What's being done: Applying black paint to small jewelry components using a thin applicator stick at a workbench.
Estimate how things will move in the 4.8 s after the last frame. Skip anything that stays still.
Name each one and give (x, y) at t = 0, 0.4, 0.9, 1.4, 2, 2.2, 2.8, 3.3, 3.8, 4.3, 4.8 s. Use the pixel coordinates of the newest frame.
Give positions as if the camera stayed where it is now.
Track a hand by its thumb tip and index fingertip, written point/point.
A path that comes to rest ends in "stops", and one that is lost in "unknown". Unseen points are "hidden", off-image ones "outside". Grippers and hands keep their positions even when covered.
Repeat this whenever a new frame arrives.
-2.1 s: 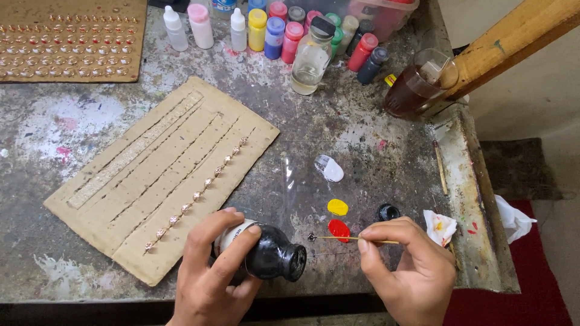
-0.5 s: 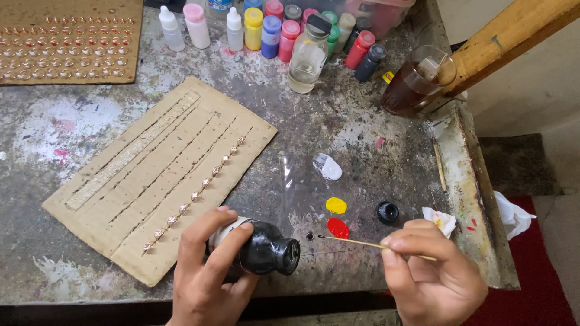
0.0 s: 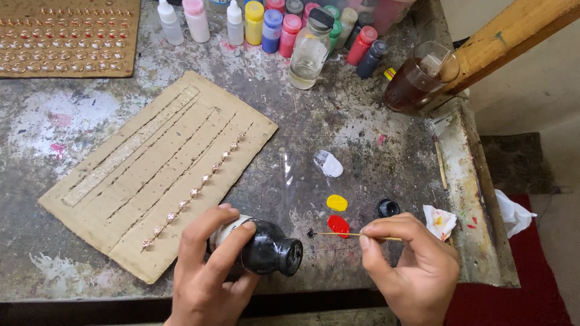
thin wooden applicator stick: (357, 235) (362, 238) (326, 284) (337, 277) (362, 241) (359, 238) (358, 236) (365, 238) (351, 290) (317, 286) (379, 249)
left hand: (251, 246)/(249, 227) (252, 245)/(250, 226) (254, 250)/(256, 234) (258, 251)/(255, 235) (253, 249)/(252, 230) (256, 248)/(252, 229) (254, 248)/(252, 230) (253, 249)/(252, 229) (255, 248)/(255, 232) (249, 252)/(255, 237) (251, 248)/(246, 229)
right hand: (366, 233)/(367, 234) (372, 235)/(376, 235) (317, 279)/(323, 282) (335, 279)/(345, 278) (369, 239)/(371, 240) (367, 236)/(369, 238) (365, 234)/(368, 237) (375, 237)/(379, 237) (375, 302)/(391, 303) (306, 279)/(311, 282) (389, 248)/(399, 248)

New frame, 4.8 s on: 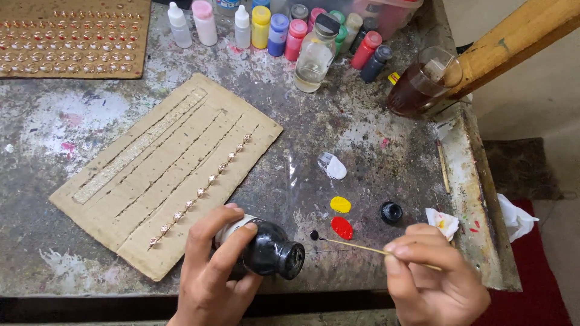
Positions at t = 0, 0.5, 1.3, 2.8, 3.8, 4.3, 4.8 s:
black paint bottle with white label: (259, 246) (261, 248) (260, 249) (263, 247) (263, 247) (252, 266) (235, 290)
thin wooden applicator stick: (381, 252) (360, 240) (358, 238) (374, 245) (372, 285) (473, 240) (428, 174)
left hand: (254, 249)/(250, 229) (254, 249)/(251, 231) (250, 248)/(252, 231) (257, 247)/(255, 230) (258, 246)/(256, 228) (270, 265)/(245, 231) (276, 284)/(243, 243)
right hand: (390, 251)/(400, 251) (366, 237)/(367, 238) (366, 236)/(366, 237) (386, 243)/(392, 244) (400, 289)/(414, 289) (492, 269)/(492, 251) (385, 223)/(403, 181)

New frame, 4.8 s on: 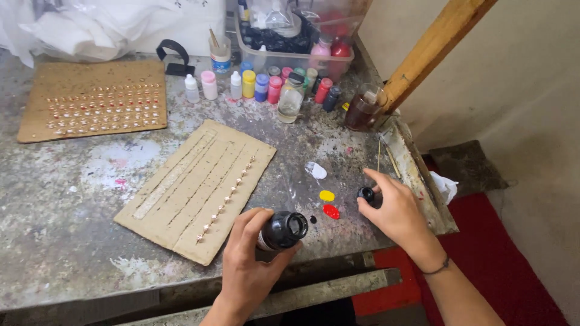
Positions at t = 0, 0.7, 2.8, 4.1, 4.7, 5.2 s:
black paint bottle with white label: (277, 232) (261, 259) outside outside outside hidden
thin wooden applicator stick: (379, 161) (286, 191) (377, 232) hidden (376, 225) (360, 224)
black bottle cap: (366, 195) (276, 237) hidden hidden hidden hidden
clear glass bottle with dark lid: (291, 99) (291, 99) (291, 99) outside hidden hidden
left hand: (296, 243)/(272, 214) (287, 276)/(254, 230) (136, 153)/(113, 134) outside unknown
right hand: (360, 200)/(365, 170) (282, 254)/(285, 240) (399, 271)/(394, 242) unknown

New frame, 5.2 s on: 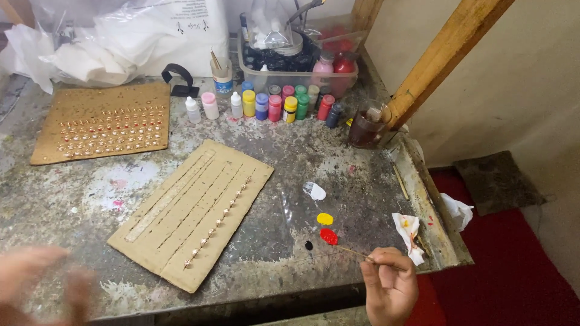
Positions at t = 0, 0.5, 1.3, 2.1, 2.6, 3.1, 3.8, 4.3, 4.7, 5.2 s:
thin wooden applicator stick: (362, 254) (344, 256) (340, 275) (338, 273) (339, 273) (339, 273) (340, 273) (338, 273) stops
left hand: (170, 316)/(165, 289) (308, 304)/(300, 263) (298, 301)/(291, 270) stops
right hand: (369, 262)/(377, 263) (353, 263)/(350, 259) (329, 268)/(334, 272) stops

